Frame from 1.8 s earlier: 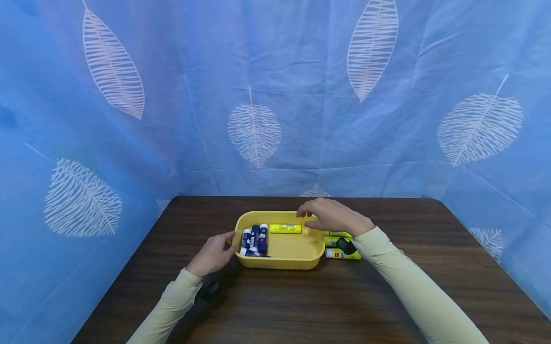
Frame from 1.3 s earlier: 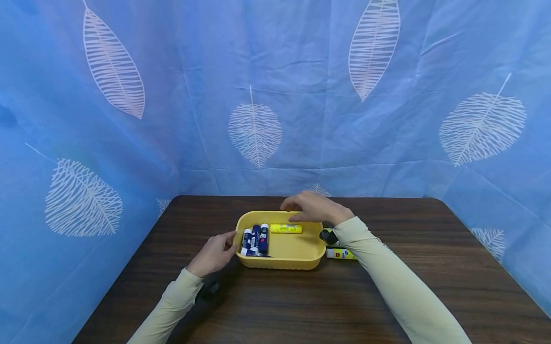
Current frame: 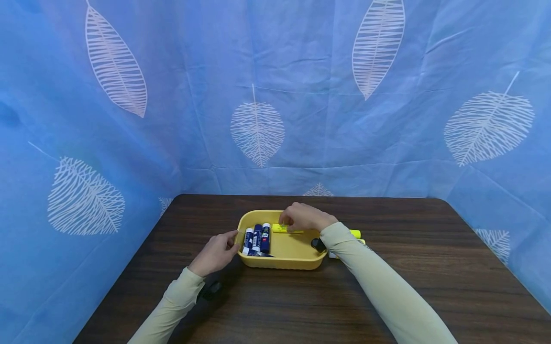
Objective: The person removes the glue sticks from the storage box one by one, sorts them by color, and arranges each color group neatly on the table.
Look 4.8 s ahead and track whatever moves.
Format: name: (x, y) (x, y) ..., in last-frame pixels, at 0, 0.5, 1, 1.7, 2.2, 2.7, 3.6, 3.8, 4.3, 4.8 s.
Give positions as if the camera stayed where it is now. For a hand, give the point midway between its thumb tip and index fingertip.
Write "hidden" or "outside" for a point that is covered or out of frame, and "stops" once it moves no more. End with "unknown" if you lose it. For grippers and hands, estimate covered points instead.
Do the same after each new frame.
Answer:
yellow glue stick: (287, 229) (287, 230) (287, 232) (279, 228) (262, 233) (275, 230) (299, 225) (305, 224) (326, 233) (342, 244)
right hand: (292, 227) (291, 231) (293, 233) (285, 228) (268, 234) unknown

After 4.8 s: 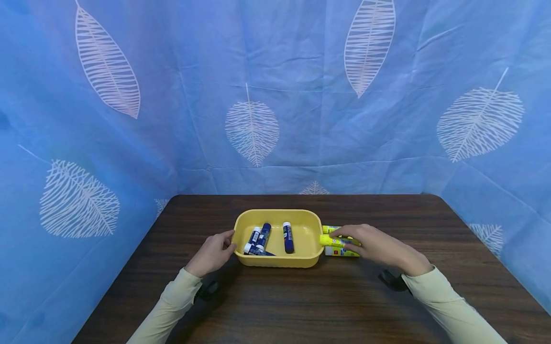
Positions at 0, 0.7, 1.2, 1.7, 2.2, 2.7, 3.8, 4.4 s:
yellow glue stick: (337, 242) (342, 254) (342, 260) stops
right hand: (347, 243) (353, 254) (351, 261) (350, 263) (351, 262) (352, 261) (348, 253) (312, 242)

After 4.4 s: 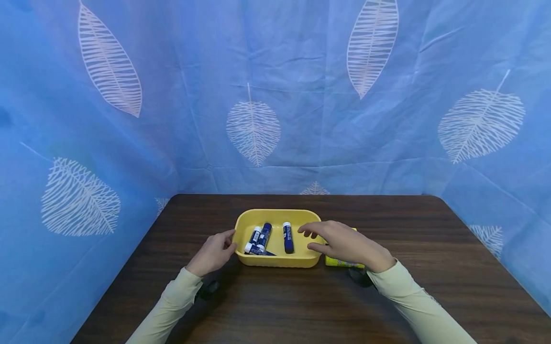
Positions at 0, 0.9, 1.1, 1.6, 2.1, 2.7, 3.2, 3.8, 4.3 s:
blue glue stick with white end: (260, 251) (260, 251) (259, 251) (259, 251) (262, 241) (282, 220) (312, 212) (344, 206) (365, 206)
right hand: (313, 242) (275, 248) (273, 251) (272, 252) (273, 242) (294, 221) (324, 213) (356, 208) (379, 207)

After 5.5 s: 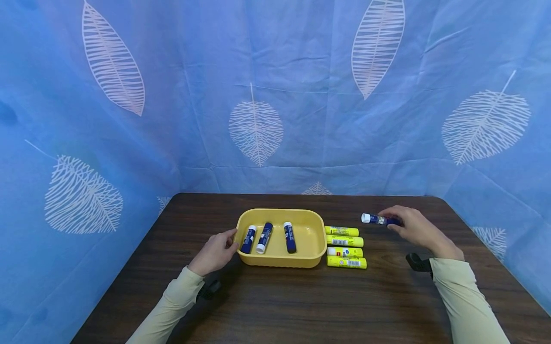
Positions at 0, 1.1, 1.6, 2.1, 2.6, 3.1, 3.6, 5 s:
blue glue stick with white end: (380, 220) (380, 235) stops
right hand: (393, 221) (393, 235) (393, 235) (393, 235) (393, 232) (385, 221) (367, 218) (297, 230)

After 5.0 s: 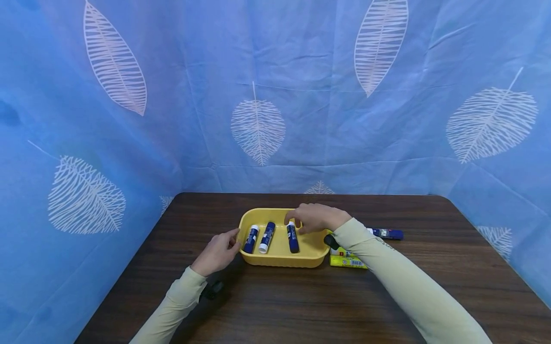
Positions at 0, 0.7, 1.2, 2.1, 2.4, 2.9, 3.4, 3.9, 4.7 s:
blue glue stick with white end: (293, 237) (291, 238) (290, 239) (286, 224) (292, 213) (320, 200) (360, 213) (387, 219) (393, 234)
right hand: (300, 229) (299, 236) (297, 238) (294, 225) (299, 218) (322, 211) (363, 220) (396, 220) (402, 236)

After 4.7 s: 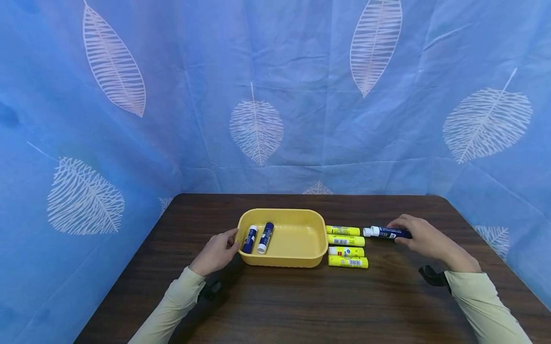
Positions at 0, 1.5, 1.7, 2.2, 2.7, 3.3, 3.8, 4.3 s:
blue glue stick with white end: (391, 233) (383, 244) stops
right hand: (400, 236) (394, 246) (394, 245) (395, 245) (395, 245) (395, 243) (384, 232) (351, 213)

